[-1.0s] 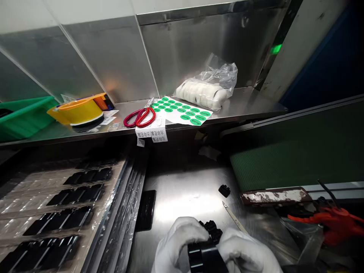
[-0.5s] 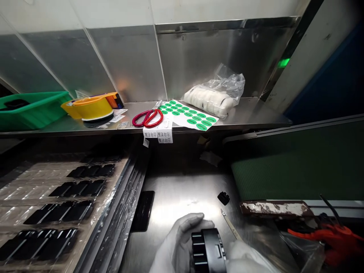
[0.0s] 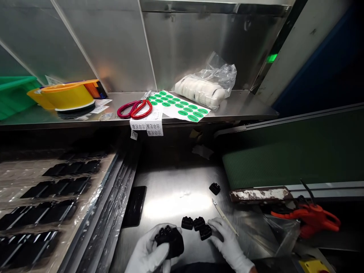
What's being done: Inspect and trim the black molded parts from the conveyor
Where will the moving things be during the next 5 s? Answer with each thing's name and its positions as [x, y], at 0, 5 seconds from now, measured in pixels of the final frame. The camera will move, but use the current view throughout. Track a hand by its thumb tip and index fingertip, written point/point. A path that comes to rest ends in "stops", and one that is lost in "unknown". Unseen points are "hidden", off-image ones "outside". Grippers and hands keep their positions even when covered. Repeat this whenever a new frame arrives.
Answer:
black molded connector housing: [205, 232] [212, 256]
right hand: [215, 234]/[209, 222] outside/[199, 230]

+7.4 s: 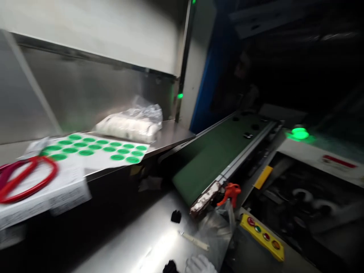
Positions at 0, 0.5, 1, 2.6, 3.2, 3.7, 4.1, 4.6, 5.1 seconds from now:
black molded connector housing: hidden [257, 127] [254, 123] outside outside outside outside outside outside
right hand: outside/[188, 268] [250, 172]/[248, 171] [245, 127]/[244, 126] outside outside outside outside outside outside

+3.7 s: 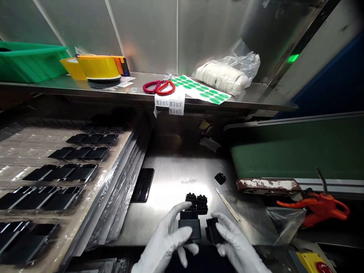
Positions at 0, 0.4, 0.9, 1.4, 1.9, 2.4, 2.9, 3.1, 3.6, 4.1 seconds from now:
black molded connector housing: [189, 226] [188, 231] [188, 238] [188, 239] [187, 237] [187, 238] [183, 226] [184, 222] [181, 240] [184, 241]
black molded connector housing: [214, 231] [209, 226] [207, 227] [210, 229] [208, 229] [206, 226] [206, 221] stops
left hand: [194, 225]/[190, 206] [195, 233]/[192, 214] [194, 239]/[192, 220] [193, 236]/[190, 222] [192, 234]/[188, 220] [197, 246]/[195, 227] [185, 229]/[187, 232] [189, 227]/[191, 221] [184, 219]/[189, 217] [181, 214]/[195, 226]
right hand: [215, 223]/[211, 215] [217, 236]/[211, 214] [217, 243]/[211, 218] [216, 241]/[212, 219] [215, 240]/[211, 215] [213, 231]/[213, 213] [206, 226]/[207, 220] [207, 225]/[207, 217] [222, 209]/[222, 204] [219, 202]/[219, 207]

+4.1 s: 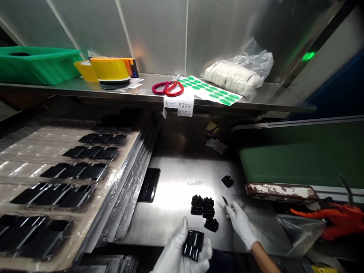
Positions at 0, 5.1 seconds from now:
black molded connector housing: [193, 245] outside
pale-handled trimming knife: [230, 208] outside
left hand: [190, 217]/[204, 231] outside
right hand: [227, 206]/[227, 210] outside

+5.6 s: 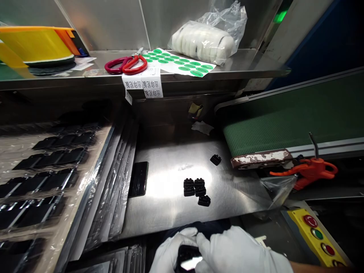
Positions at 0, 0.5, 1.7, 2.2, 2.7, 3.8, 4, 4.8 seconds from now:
black molded connector housing: [190, 263] [190, 261] [187, 198] [188, 194] [189, 191] [191, 219] [189, 223] [191, 224]
black molded connector housing: [204, 201] [204, 201] [204, 201] [201, 192] [204, 187] [214, 210] [211, 212] [211, 212]
pale-handled trimming knife: [215, 256] [220, 258] [224, 183] stops
right hand: [199, 258]/[199, 244] [213, 255]/[206, 246] [213, 203]/[213, 187] [194, 201]/[201, 175] [197, 201]/[201, 172] [214, 220]/[210, 198] [214, 227]/[209, 200] [216, 224]/[211, 204]

